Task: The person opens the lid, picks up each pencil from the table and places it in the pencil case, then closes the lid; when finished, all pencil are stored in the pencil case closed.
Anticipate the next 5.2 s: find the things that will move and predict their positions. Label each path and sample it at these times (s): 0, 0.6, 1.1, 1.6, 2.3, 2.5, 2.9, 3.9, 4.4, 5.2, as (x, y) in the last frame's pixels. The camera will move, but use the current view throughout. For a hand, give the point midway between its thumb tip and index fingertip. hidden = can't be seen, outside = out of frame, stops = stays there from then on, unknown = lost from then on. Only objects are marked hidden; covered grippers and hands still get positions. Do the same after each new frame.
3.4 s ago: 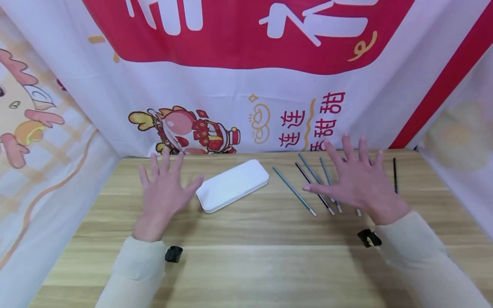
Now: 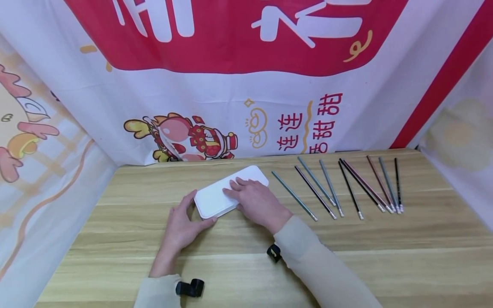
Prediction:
right hand: (225, 197) (225, 197) (223, 200) (237, 194) (253, 184) (254, 184) (254, 179) (247, 151) (248, 153) (274, 160)

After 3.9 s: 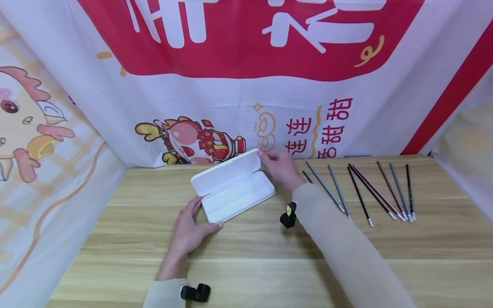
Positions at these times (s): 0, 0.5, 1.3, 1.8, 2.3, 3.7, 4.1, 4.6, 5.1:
right hand: (255, 154) (256, 156) (282, 164) (333, 180) (386, 193) (411, 204) stops

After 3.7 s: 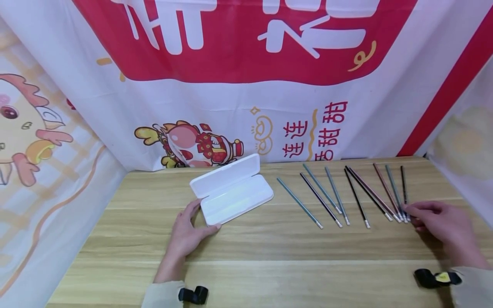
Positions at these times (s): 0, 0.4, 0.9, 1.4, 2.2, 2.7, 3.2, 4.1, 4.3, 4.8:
black pencil: (404, 192) (400, 190) (397, 190) (397, 190) (399, 189) (403, 180) (377, 174) (309, 176) (292, 180) (258, 186)
right hand: (406, 205) (402, 206) (403, 207) (404, 207) (405, 206) (410, 199) (385, 193) (333, 187) (314, 187) (283, 183)

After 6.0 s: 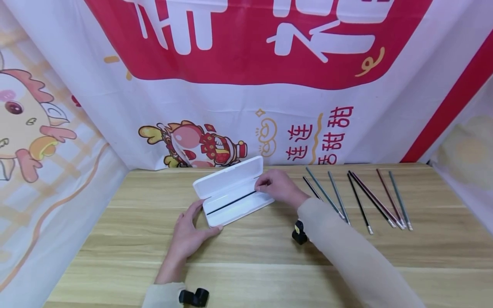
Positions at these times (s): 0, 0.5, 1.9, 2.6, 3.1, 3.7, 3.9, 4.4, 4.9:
teal pencil: (400, 200) (400, 200) (400, 200) (400, 200) (400, 200) (395, 188) (404, 196) (407, 201) (406, 201)
right hand: (252, 189) (252, 189) (259, 186) (308, 197) (349, 197) (391, 200) (395, 202) (405, 208) (408, 215)

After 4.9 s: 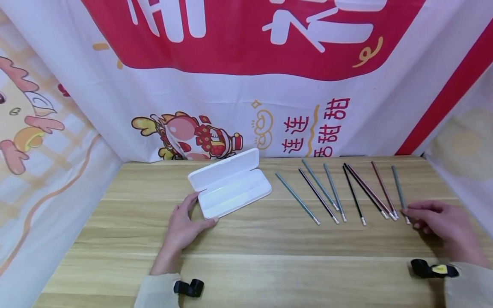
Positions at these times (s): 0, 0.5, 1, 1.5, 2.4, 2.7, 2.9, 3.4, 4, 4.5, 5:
teal pencil: (401, 194) (398, 193) (399, 192) (400, 190) (375, 174) (351, 182) (341, 183) (318, 191) (299, 193) (265, 183) (241, 188)
right hand: (401, 208) (403, 210) (405, 207) (406, 204) (378, 193) (358, 197) (350, 199) (333, 205) (318, 202) (287, 180) (258, 174)

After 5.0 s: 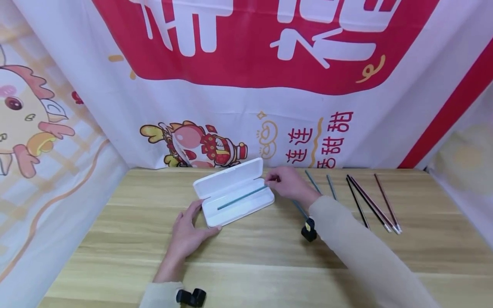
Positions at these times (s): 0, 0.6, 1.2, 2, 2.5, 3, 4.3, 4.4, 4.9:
teal pencil: (246, 196) (234, 201) stops
right hand: (262, 183) (250, 189) (250, 191) (287, 189) (335, 191) (385, 209) (392, 220) (392, 220) (396, 222)

